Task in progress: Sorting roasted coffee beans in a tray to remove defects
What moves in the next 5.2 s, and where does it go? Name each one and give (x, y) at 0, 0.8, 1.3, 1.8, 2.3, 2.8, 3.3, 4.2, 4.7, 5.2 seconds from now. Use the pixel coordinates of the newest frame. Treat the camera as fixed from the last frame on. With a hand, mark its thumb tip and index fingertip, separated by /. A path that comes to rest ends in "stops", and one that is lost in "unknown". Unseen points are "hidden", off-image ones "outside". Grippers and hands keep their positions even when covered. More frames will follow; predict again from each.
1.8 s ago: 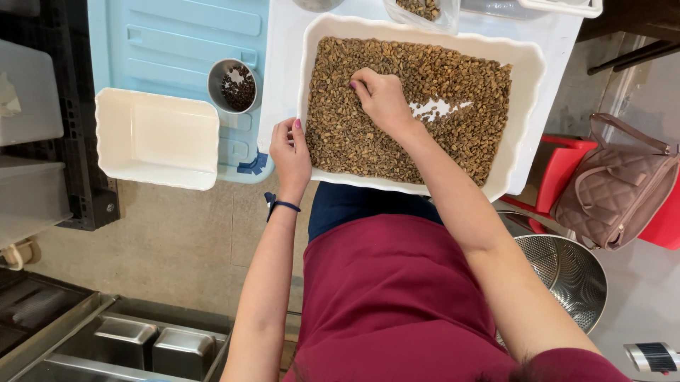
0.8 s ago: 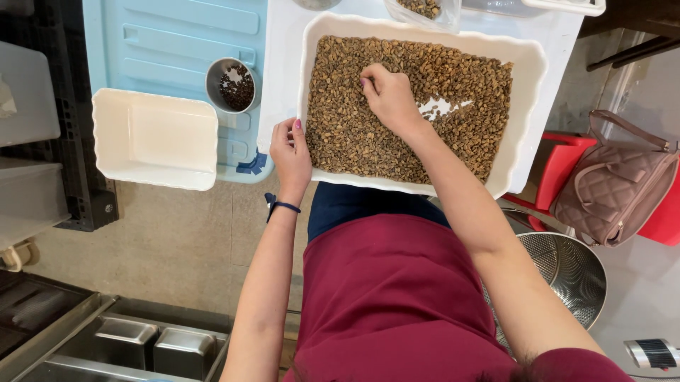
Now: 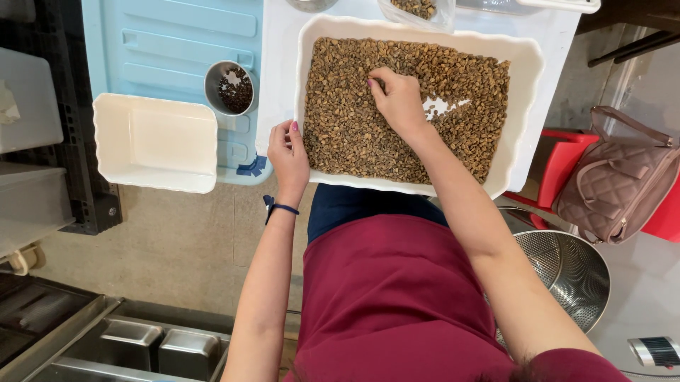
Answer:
right hand: (368, 83)/(365, 74) (424, 131)/(414, 134) (415, 147)/(410, 144) (440, 148)/(429, 157) (408, 148)/(398, 145) (383, 158)/(377, 151) (381, 154)/(378, 152) (380, 142)/(371, 140) (377, 140)/(373, 137) (389, 138)/(389, 138)

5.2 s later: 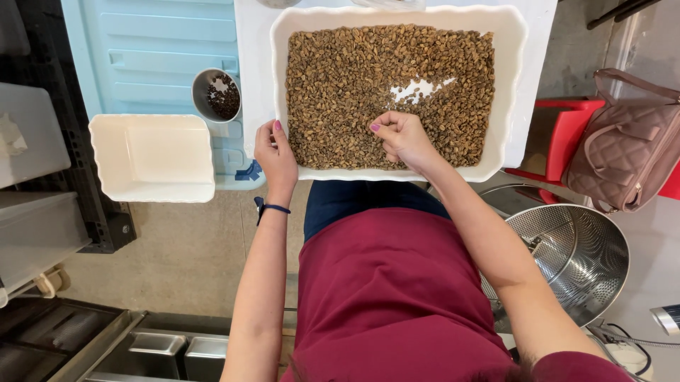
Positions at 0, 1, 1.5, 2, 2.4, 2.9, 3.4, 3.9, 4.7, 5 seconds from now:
right hand: (372, 127)/(372, 127) (364, 136)/(357, 136) (335, 132)/(328, 129) (339, 138)/(339, 135) (380, 86)/(372, 85) (375, 71)/(373, 64) (403, 56)/(393, 67) (378, 64)/(370, 80) (352, 41)/(350, 43) (317, 22)/(305, 31)

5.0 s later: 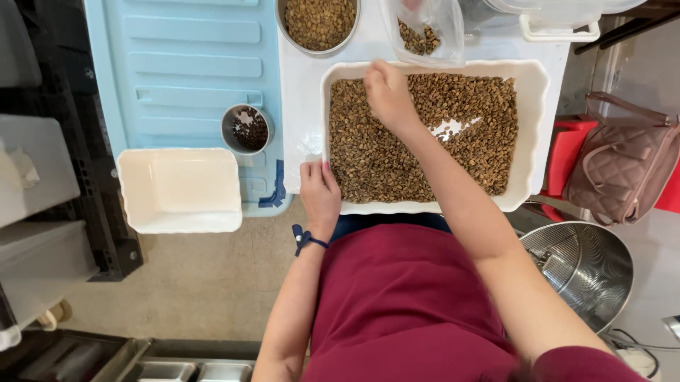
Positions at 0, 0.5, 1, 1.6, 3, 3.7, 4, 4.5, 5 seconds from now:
handful of coffee beans: hidden hidden hidden (392, 150) (382, 164) stops
left hand: (324, 163)/(328, 162) (328, 165)/(329, 163) (390, 169)/(374, 137) (384, 132)/(374, 127) (361, 143)/(395, 142) (362, 142)/(403, 148) stops
right hand: (371, 78)/(359, 84) (295, 51)/(291, 16) (473, 155)/(483, 149) (398, 156)/(405, 130) (390, 183)/(385, 172) (415, 164)/(411, 156) (406, 162)/(403, 157) (414, 154)/(409, 157) (422, 156)/(413, 158)

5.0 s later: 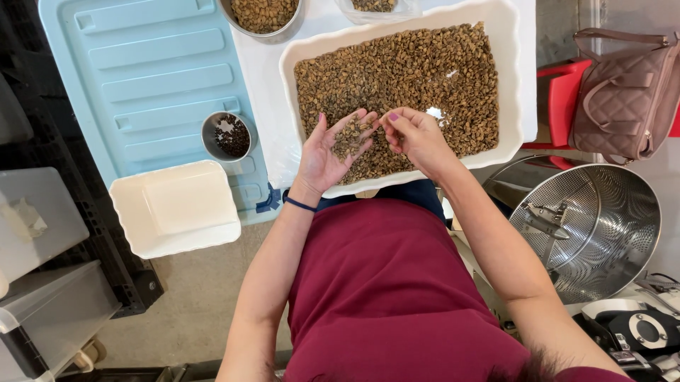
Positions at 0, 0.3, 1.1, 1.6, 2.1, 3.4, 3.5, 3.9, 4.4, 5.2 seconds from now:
handful of coffee beans: (348, 138) (349, 138) (368, 134) (383, 131) (388, 129) (378, 119) (375, 119) (370, 122) (381, 124) (388, 123)
left hand: (321, 111)/(366, 110) (320, 112)/(366, 109) (334, 118)/(376, 103) (344, 118)/(387, 96) (349, 120)/(390, 95) (341, 101)/(389, 88) (337, 100)/(387, 89) (329, 97)/(383, 92) (340, 103)/(392, 92) (346, 105)/(397, 89)
right hand: (390, 118)/(382, 122) (383, 138)/(372, 135) (385, 132)/(378, 134) (416, 111)/(410, 117) (422, 112)/(413, 115) (415, 125)/(409, 133) (414, 125)/(407, 136) (395, 132)/(389, 131) (398, 133)/(389, 131) (410, 129)/(405, 126)

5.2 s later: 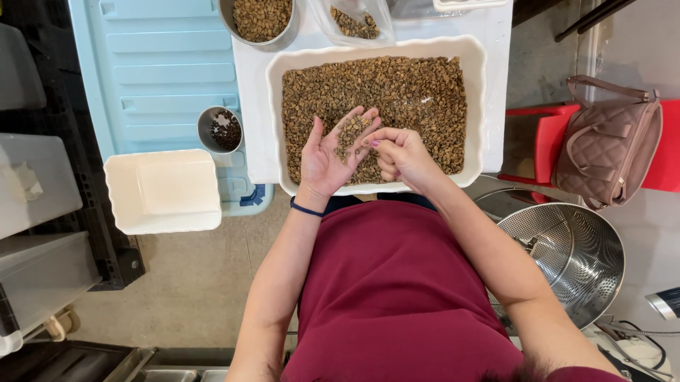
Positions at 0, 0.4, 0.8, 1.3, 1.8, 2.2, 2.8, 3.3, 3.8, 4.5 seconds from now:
right hand: (371, 144)/(366, 141) (374, 141)/(369, 139) (375, 141)/(372, 137) (371, 149)/(360, 144) (351, 165)/(341, 153) (346, 173)/(334, 156) (346, 174)/(338, 168) (359, 154)/(350, 151) (374, 145)/(368, 151) (356, 140)/(348, 138)

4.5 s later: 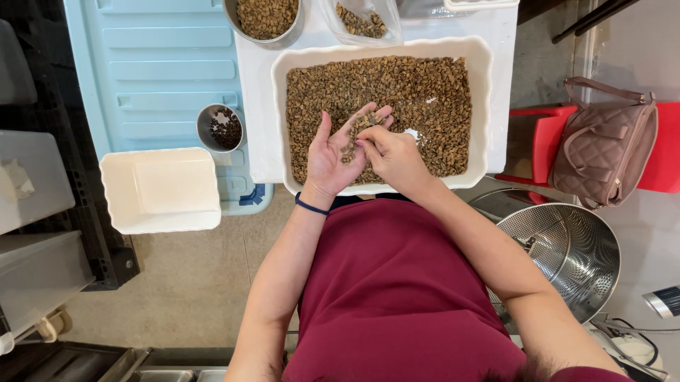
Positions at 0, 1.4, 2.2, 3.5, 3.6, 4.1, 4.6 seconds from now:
handful of coffee beans: (357, 131) (358, 133) (359, 137) stops
right hand: (364, 140)/(357, 139) (363, 157)/(348, 140) (370, 135)/(368, 128) (377, 140)/(374, 139) (379, 141)/(380, 139) (378, 135)/(379, 137) (385, 143)/(372, 149)

